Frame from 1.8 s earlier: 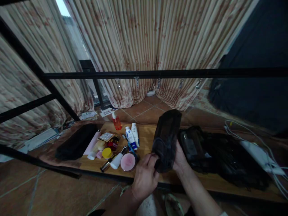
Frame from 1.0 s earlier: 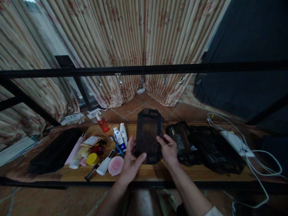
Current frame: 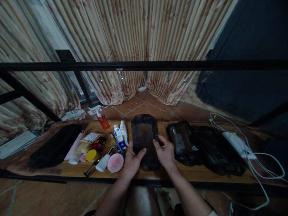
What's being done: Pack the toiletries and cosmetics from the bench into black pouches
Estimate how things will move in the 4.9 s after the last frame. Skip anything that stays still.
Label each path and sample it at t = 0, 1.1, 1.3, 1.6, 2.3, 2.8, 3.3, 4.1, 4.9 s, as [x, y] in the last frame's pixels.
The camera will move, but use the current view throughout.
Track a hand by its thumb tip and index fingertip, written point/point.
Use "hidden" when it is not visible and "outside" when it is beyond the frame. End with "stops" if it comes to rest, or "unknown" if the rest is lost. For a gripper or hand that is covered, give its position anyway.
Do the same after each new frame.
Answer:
black mesh zipper pouch: [145, 142] [144, 141] [143, 141] [142, 141] [147, 144] [148, 145] [149, 149] [142, 166] [137, 164]
left hand: [145, 148]/[140, 140] [146, 146]/[146, 140] [144, 144]/[145, 141] [144, 143]/[145, 142] [145, 144]/[145, 142] [144, 144]/[145, 142] [147, 147]/[140, 139] [144, 144]/[144, 145] [158, 161]/[159, 159]
right hand: [154, 140]/[153, 136] [149, 150]/[145, 142] [147, 152]/[142, 145] [147, 152]/[142, 148] [152, 146]/[150, 141] [154, 144]/[155, 137] [152, 149]/[156, 137] [142, 168]/[140, 153] [154, 145]/[154, 139]

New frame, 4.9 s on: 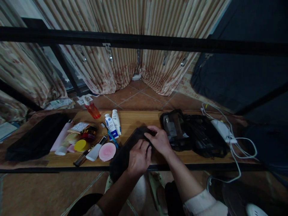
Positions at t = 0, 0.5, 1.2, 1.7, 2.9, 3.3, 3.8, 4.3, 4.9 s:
black mesh zipper pouch: [129, 152] [128, 154] [132, 149] [133, 147] [130, 150] [129, 149] [128, 148] [130, 166] [137, 167]
left hand: [149, 148]/[151, 147] [151, 151]/[152, 150] [149, 147]/[149, 144] [148, 146]/[149, 140] [145, 144]/[147, 137] [145, 146]/[147, 140] [146, 146]/[148, 142] [143, 139]/[147, 135] unknown
right hand: [146, 133]/[147, 128] [150, 138]/[145, 133] [151, 126]/[155, 130] [153, 128]/[156, 128] [152, 129]/[151, 132] [151, 140]/[154, 135] [150, 139]/[156, 137] [149, 148]/[151, 145] [149, 145]/[153, 145]

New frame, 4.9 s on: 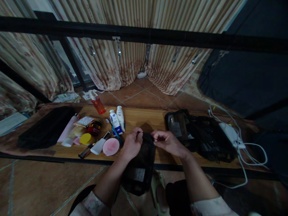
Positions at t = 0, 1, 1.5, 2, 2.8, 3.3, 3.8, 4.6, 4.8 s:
black mesh zipper pouch: [140, 164] [149, 156] [143, 155] [140, 154] [136, 143] [131, 134] [140, 128] [131, 124] [145, 122]
right hand: [154, 144]/[157, 144] [154, 138]/[153, 139] [149, 142]/[149, 143] [147, 145]/[144, 145] [149, 168]/[145, 167] [151, 167]/[151, 166] [152, 158]/[154, 160] [154, 144]/[153, 140] [151, 138]/[154, 124]

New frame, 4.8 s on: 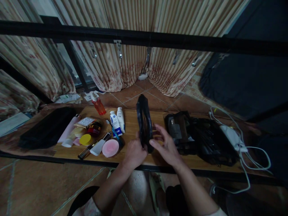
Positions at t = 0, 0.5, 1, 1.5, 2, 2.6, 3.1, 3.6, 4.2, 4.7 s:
black mesh zipper pouch: [144, 123] [152, 124] [144, 137] [138, 147] [145, 143] [140, 140] [143, 142] [145, 140] [145, 140] [148, 143]
left hand: [145, 144]/[146, 136] [136, 139]/[137, 136] [129, 138]/[128, 122] [136, 143]/[147, 129] [129, 136]/[139, 129] [120, 135]/[130, 129] [126, 131]/[134, 130] [126, 133]/[135, 131] [127, 133]/[135, 128] [133, 137]/[140, 129]
right hand: [150, 140]/[153, 126] [163, 135]/[162, 129] [158, 144]/[154, 137] [143, 150]/[134, 148] [136, 162]/[132, 148] [143, 150]/[140, 144] [135, 149]/[138, 141] [138, 147]/[140, 140] [132, 152]/[136, 137] [143, 138]/[138, 135]

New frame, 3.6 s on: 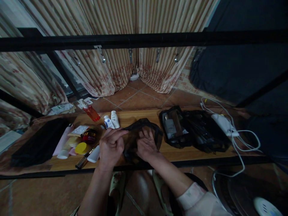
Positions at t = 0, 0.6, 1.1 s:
left hand: [120, 136]/[129, 133] [121, 135]/[129, 130] [128, 139]/[134, 130]
right hand: [135, 147]/[137, 141] [130, 154]/[132, 138] [138, 139]/[133, 136]

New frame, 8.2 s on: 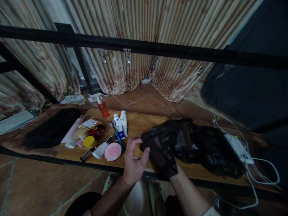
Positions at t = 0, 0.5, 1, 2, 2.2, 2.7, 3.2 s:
black mesh zipper pouch: [161, 147] [156, 157] [153, 159] [147, 149] [153, 144] [154, 146] [152, 150]
left hand: [147, 149]/[144, 142] [136, 139]/[145, 139] [140, 141]/[144, 144] [129, 135]/[127, 135] [131, 136]/[128, 135] [132, 134]/[131, 134] unknown
right hand: [159, 139]/[150, 142] [149, 145]/[141, 146] [157, 142]/[142, 142] [167, 146]/[160, 137] [209, 132]/[201, 128] [171, 144]/[171, 141] [174, 141]/[173, 132]

